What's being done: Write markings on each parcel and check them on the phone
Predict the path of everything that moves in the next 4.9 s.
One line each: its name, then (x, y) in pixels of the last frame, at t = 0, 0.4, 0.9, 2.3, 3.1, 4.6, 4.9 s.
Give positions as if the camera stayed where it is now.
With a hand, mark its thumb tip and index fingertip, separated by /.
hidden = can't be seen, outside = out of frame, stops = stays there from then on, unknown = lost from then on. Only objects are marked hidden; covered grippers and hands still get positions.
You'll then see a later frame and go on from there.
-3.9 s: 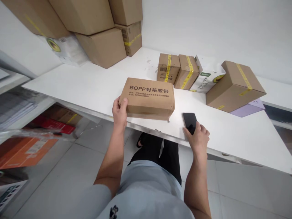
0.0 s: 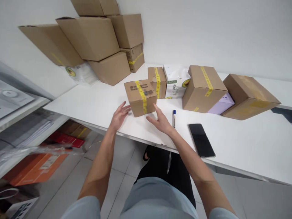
yellow-taped box with label and handwriting: (141, 97) (147, 101) (144, 103) (168, 118) (163, 123) stops
white marker with blue cap: (174, 119) (174, 120) (179, 120) (183, 128) (185, 132) (185, 127) (186, 123)
left hand: (129, 112)/(128, 103) (125, 105)/(124, 103) (135, 101)/(131, 100) (169, 128)/(148, 108) (151, 140)/(133, 109) (143, 131)/(137, 117) (149, 136)/(139, 121)
right hand: (147, 118)/(150, 106) (169, 125)/(174, 120) (180, 125)/(183, 120) (179, 127)/(187, 121) (178, 130)/(177, 126) (177, 126)/(178, 117) (180, 122)/(181, 118)

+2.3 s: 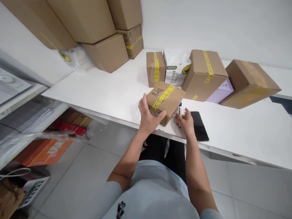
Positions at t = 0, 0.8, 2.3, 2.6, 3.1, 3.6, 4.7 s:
yellow-taped box with label and handwriting: (165, 102) (159, 108) (156, 109) (158, 108) (158, 102) stops
white marker with blue cap: (180, 114) (181, 116) (181, 111) (182, 107) (218, 127) (206, 129) (194, 123)
left hand: (166, 113)/(145, 93) (147, 123)/(129, 92) (141, 117)/(134, 102) (146, 121)/(136, 106) (168, 118)/(171, 118) (168, 116)/(174, 116) (170, 116)/(175, 115)
right hand: (176, 113)/(184, 109) (175, 116)/(174, 112) (174, 112)/(176, 104) (177, 108)/(178, 105) (217, 120)/(206, 117) (194, 120)/(191, 117) (184, 117)/(184, 115)

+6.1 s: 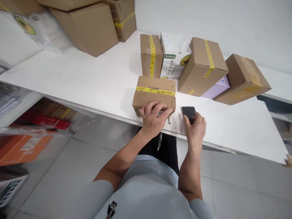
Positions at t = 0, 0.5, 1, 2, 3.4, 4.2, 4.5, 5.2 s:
black smartphone: (190, 116) (194, 121) (199, 134) (172, 137) (177, 141) (171, 135) stops
left hand: (165, 111)/(171, 110) (168, 125)/(175, 121) (181, 136)/(182, 122) (150, 131)/(163, 128) (157, 133)/(170, 129) (153, 128)/(165, 124) (153, 127)/(166, 125) (156, 127)/(167, 123)
right hand: (183, 116)/(193, 113) (188, 127)/(204, 121) (174, 140)/(201, 127) (180, 142)/(176, 132) (181, 145)/(183, 135) (177, 140)/(181, 131) stops

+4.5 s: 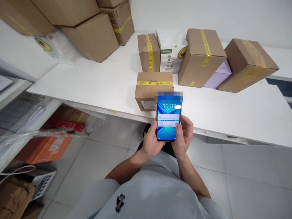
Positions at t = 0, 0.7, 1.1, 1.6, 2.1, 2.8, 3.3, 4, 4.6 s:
yellow-taped box with label and handwriting: (154, 89) (154, 89) (154, 89) (154, 89) (154, 89) (148, 89) (142, 81) (277, 124) outside
black smartphone: (168, 118) (169, 118) (171, 116) (174, 113) (197, 114) (191, 108) stops
left hand: (155, 118)/(166, 115) (157, 117)/(168, 113) (159, 116)/(170, 114) (162, 115)/(170, 109) (183, 127)/(187, 116) (145, 100)/(139, 90) (123, 98)/(123, 97) (238, 147)/(239, 127) (208, 150)/(220, 141)
right hand: (177, 125)/(180, 117) (178, 125)/(181, 116) (180, 125)/(182, 116) (168, 131)/(189, 112) (181, 127)/(208, 112) (183, 113)/(197, 105) (151, 111)/(164, 90) (260, 137)/outside (266, 104)/outside

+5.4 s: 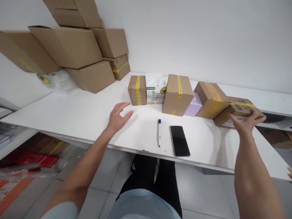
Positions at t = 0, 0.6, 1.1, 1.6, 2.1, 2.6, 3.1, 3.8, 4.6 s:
yellow-taped box with label and handwriting: (237, 112) (231, 111) stops
plain yellow-taped cardboard box: (137, 90) (131, 89) (132, 118) (147, 121) (148, 121) (148, 122) (146, 122) (145, 131) (146, 131)
white marker with blue cap: (159, 133) (159, 133) (157, 130) (168, 137) (178, 167) (174, 162) (155, 152) (173, 158) (162, 166)
left hand: (132, 111)/(131, 104) (137, 94)/(130, 87) (142, 140)/(133, 123) (148, 142)/(143, 127) (146, 141)/(144, 133) (142, 141)/(147, 140) (147, 147)/(149, 145) (138, 137)/(123, 111) (152, 159)/(139, 144)
right hand: (225, 111)/(251, 110) (226, 117)/(242, 114) (158, 137)/(161, 130) (170, 142)/(172, 136) (203, 164)/(182, 147) (177, 143)/(182, 141) (157, 139)/(167, 129) (167, 150)/(180, 140) (170, 143)/(178, 132)

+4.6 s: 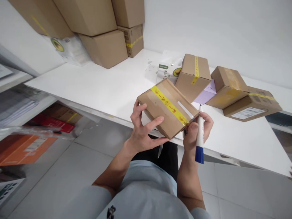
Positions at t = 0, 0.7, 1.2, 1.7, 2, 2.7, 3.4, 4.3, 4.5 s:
plain yellow-taped cardboard box: (167, 109) (160, 106) (158, 103) (153, 102) (159, 103) (157, 106) (151, 101) (148, 103) (148, 104)
white marker with blue cap: (200, 134) (189, 127) (186, 127) (178, 128) (185, 128) (186, 128) (181, 130) (181, 122) (182, 121)
left hand: (168, 135)/(161, 119) (147, 130)/(135, 115) (151, 125)/(150, 115) (148, 122)/(146, 114) (146, 121)/(141, 111) (144, 119)/(136, 108) (148, 125)/(150, 117) (139, 115)/(131, 105) unknown
right hand: (191, 122)/(199, 114) (175, 122)/(186, 111) (175, 121)/(184, 112) (168, 123)/(176, 113) (173, 120)/(184, 112) (175, 119)/(183, 112) (171, 121)/(177, 117) (168, 114)/(176, 106) (170, 111)/(177, 105)

